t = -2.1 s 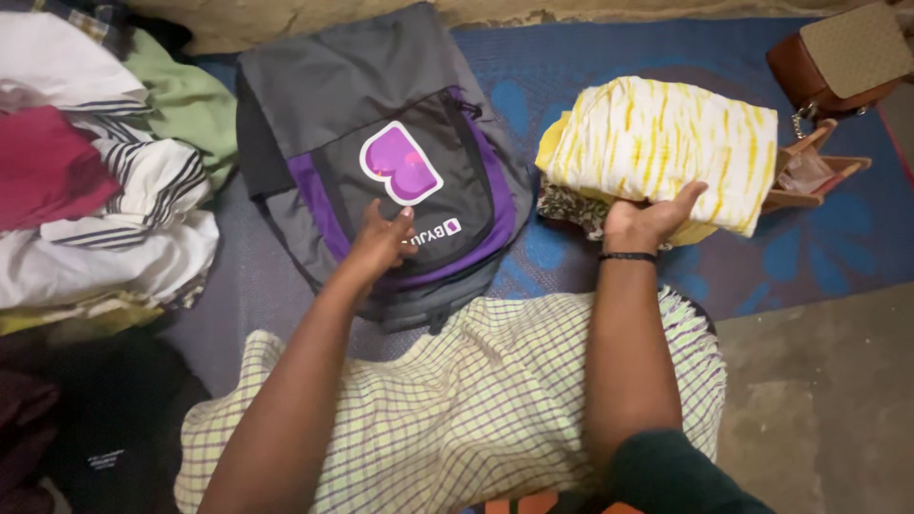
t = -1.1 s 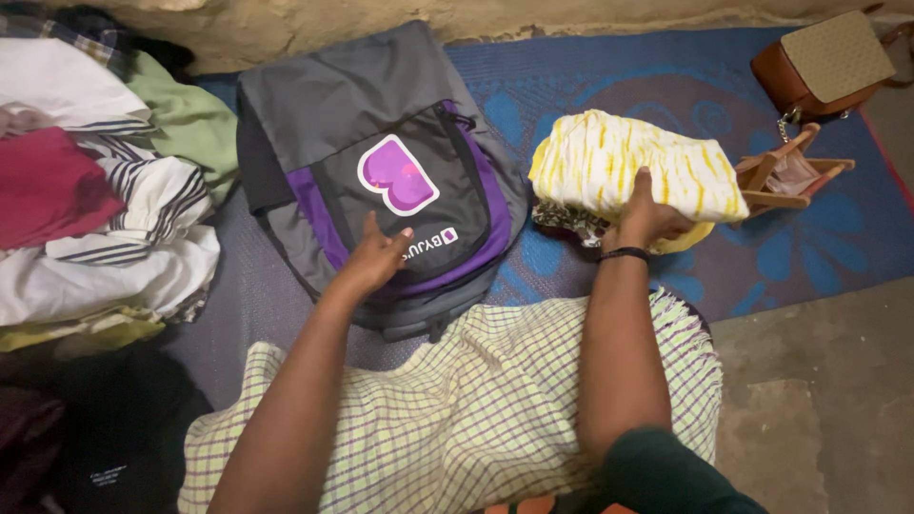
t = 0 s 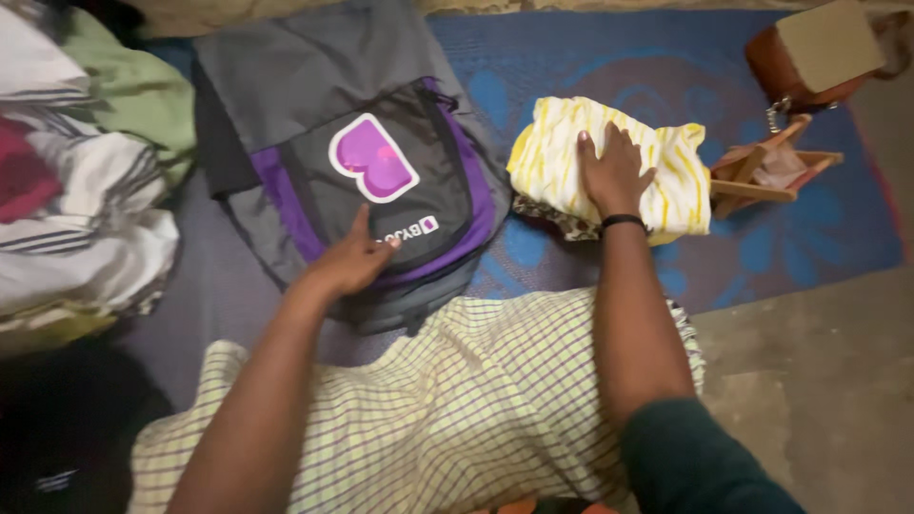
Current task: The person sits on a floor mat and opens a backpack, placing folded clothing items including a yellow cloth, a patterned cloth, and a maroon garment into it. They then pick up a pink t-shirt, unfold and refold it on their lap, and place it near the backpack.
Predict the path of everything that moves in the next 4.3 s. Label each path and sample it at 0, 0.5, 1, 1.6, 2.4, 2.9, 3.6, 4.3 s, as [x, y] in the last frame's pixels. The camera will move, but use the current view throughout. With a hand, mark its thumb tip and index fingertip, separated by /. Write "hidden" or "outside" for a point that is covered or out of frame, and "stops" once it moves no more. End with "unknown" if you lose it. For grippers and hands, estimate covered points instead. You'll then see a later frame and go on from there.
left hand: [402, 240]/[355, 200] [399, 251]/[386, 223] [398, 253]/[384, 227] [393, 255]/[383, 237] [406, 264]/[389, 239] [405, 265]/[386, 239] stops
right hand: [581, 135]/[613, 122] [619, 91]/[632, 81] [628, 84]/[623, 81] [633, 86]/[639, 73] [451, 164]/[459, 119] [445, 213]/[454, 155] [445, 221]/[455, 164] [444, 224]/[452, 165]

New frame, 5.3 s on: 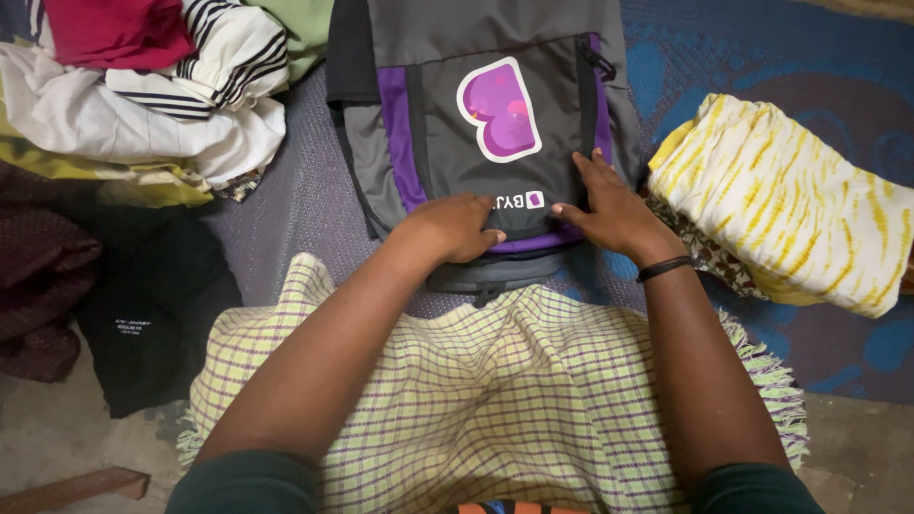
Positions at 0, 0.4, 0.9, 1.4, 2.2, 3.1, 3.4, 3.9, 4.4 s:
left hand: [502, 238]/[488, 199] [501, 243]/[488, 202] [500, 242]/[489, 200] [501, 242]/[489, 202] [501, 241]/[487, 202] [493, 241]/[482, 206] [485, 239]/[475, 204] [463, 246]/[476, 205] [460, 233]/[471, 202]
right hand: [554, 212]/[580, 153] [554, 212]/[580, 153] [553, 212]/[579, 155] [554, 212]/[579, 154] [553, 212]/[579, 154] [546, 212]/[571, 155] [540, 210]/[565, 152] [553, 187]/[570, 130] [660, 167]/[721, 101]

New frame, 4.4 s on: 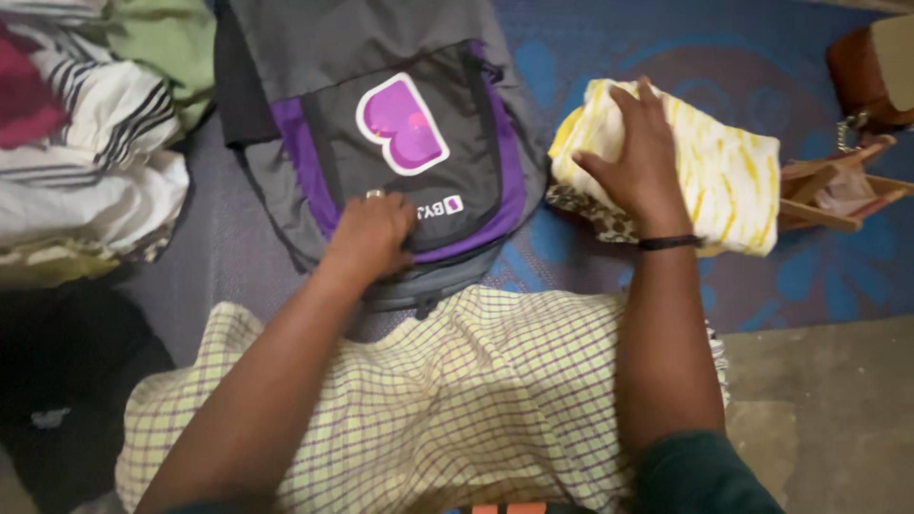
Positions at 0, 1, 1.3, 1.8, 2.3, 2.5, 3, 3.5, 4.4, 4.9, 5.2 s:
grey and purple backpack: [386, 136] [386, 136] [382, 150] [384, 148] [394, 152] [384, 149] [376, 150] [361, 152] [254, 166] [206, 170] [201, 122]
white cloth with yellow stripes: [678, 164] [648, 129] [732, 100] [775, 137] [738, 133] [732, 131] [724, 130] [725, 130] [379, 249] [461, 200] hidden
left hand: [401, 254]/[405, 222] [404, 253]/[406, 234] [409, 255]/[410, 228] [414, 258]/[412, 228] [403, 198]/[401, 190] [356, 149]/[354, 139] [355, 154]/[356, 138] [368, 159]/[370, 141] [295, 113]/[292, 94] [323, 139]/[320, 115] [334, 127]/[333, 102]
right hand: [573, 161]/[613, 92] [656, 156]/[667, 128] [743, 129]/[747, 113] [859, 142]/[838, 114] [864, 118]/[819, 71] [856, 138]/[810, 97] [850, 135]/[801, 90] [841, 134]/[807, 87] [419, 290]/[368, 244] [402, 201]/[383, 149] [380, 125]/[364, 113]

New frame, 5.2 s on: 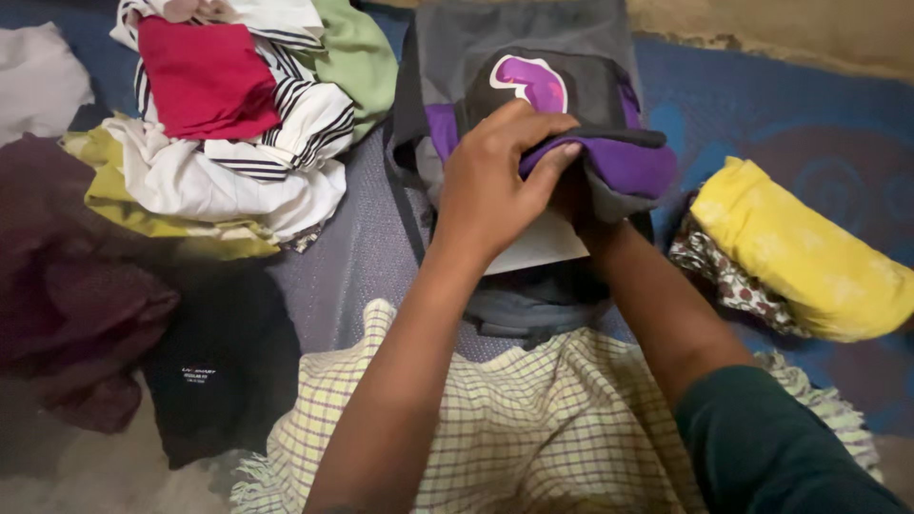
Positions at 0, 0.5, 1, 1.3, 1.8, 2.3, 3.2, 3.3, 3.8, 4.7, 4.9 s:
grey and purple backpack: [528, 136] [554, 142] [550, 148] [550, 155] [546, 156] [582, 156] [573, 157] [572, 158] stops
bright yellow cloth: [803, 250] [803, 250] [803, 250] [803, 250] [803, 250] [803, 250] [836, 244] stops
left hand: [569, 149]/[568, 126] [555, 132]/[551, 112] [553, 141]/[550, 123] [556, 147]/[554, 127] [551, 157]/[550, 138] [550, 154]/[551, 138] [547, 165]/[548, 150] [548, 166]/[547, 150] [549, 168]/[550, 148] [519, 165]/[529, 159] [536, 179]/[549, 171]
right hand: [542, 150]/[524, 137] [528, 197]/[523, 149] [546, 164]/[532, 154] [548, 177]/[540, 148] [660, 281]/[650, 237] [730, 262]/[767, 198] [728, 256]/[771, 194] [734, 249]/[770, 195] [733, 243]/[763, 197] [761, 241]/[769, 196] [759, 240]/[769, 196]

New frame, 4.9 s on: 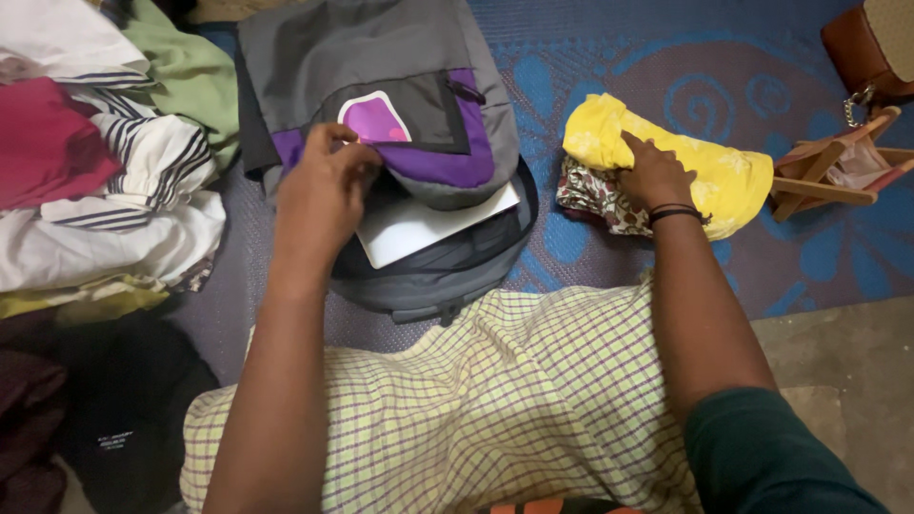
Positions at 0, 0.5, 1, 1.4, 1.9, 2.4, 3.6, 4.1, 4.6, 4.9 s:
grey and purple backpack: [391, 148] [391, 149] [387, 148] [382, 146] [346, 155] [333, 165] [311, 153] [321, 156] [313, 153] [309, 152]
bright yellow cloth: [670, 166] [669, 165] [670, 165] [672, 165] [746, 111] [584, 159] [380, 188] [372, 232] [388, 239] [405, 253]
left hand: [363, 172]/[373, 161] [363, 214]/[366, 136] [361, 210]/[353, 136] [324, 169]/[319, 108] [303, 150]/[281, 102] [310, 146]/[286, 111] [300, 138]/[288, 130] [292, 138]/[280, 130] [298, 148]/[287, 132] [296, 139]/[282, 124]
right hand: [626, 176]/[627, 132] [629, 174]/[628, 130] [626, 168]/[632, 129] [627, 166]/[634, 129] [761, 121]/[786, 107] [658, 143]/[628, 119] [406, 237]/[362, 216] [382, 309]/[349, 261] [383, 245]/[356, 163] [405, 259]/[381, 192]

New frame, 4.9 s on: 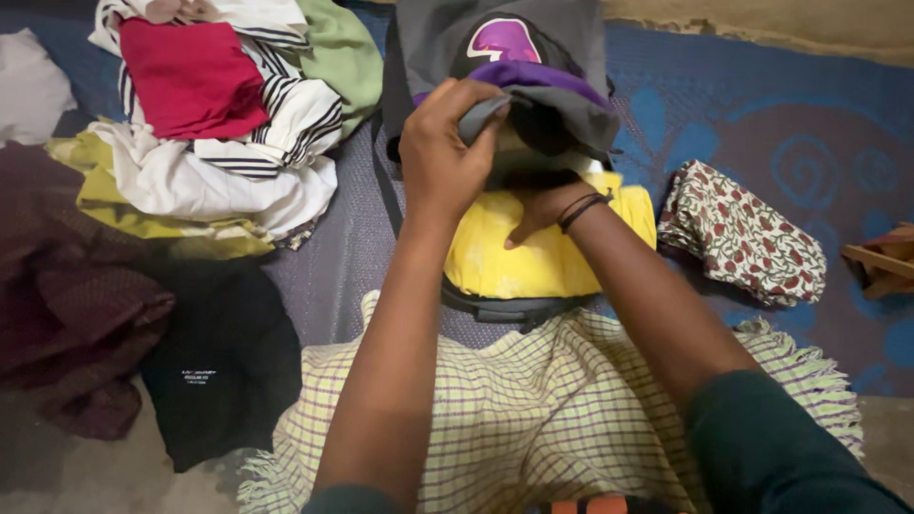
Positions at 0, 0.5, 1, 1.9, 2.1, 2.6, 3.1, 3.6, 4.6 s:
grey and purple backpack: [507, 126] [505, 132] [517, 124] [532, 130] [531, 130] [525, 131] [523, 126] [511, 141] [514, 151]
bright yellow cloth: [540, 243] [554, 281] [525, 190] hidden hidden hidden hidden hidden hidden
floral patterned cloth: [743, 234] [743, 234] [743, 234] [743, 234] [743, 234] [743, 234] [743, 234] [753, 221] [761, 220]
left hand: [498, 111]/[494, 95] [501, 116]/[497, 99] [504, 123]/[511, 99] [517, 129]/[527, 107] [517, 133]/[531, 107] [517, 143]/[532, 117] [515, 144]/[532, 114] [496, 217]/[498, 189] [502, 248]/[486, 247]
right hand: [508, 252]/[493, 184] [520, 244]/[525, 255] [573, 135]/[537, 113] [471, 141]/[473, 122] [512, 135]/[513, 117] [522, 140]/[503, 133] [499, 193]/[498, 171] [667, 232]/[682, 189] [707, 197]/[716, 170]

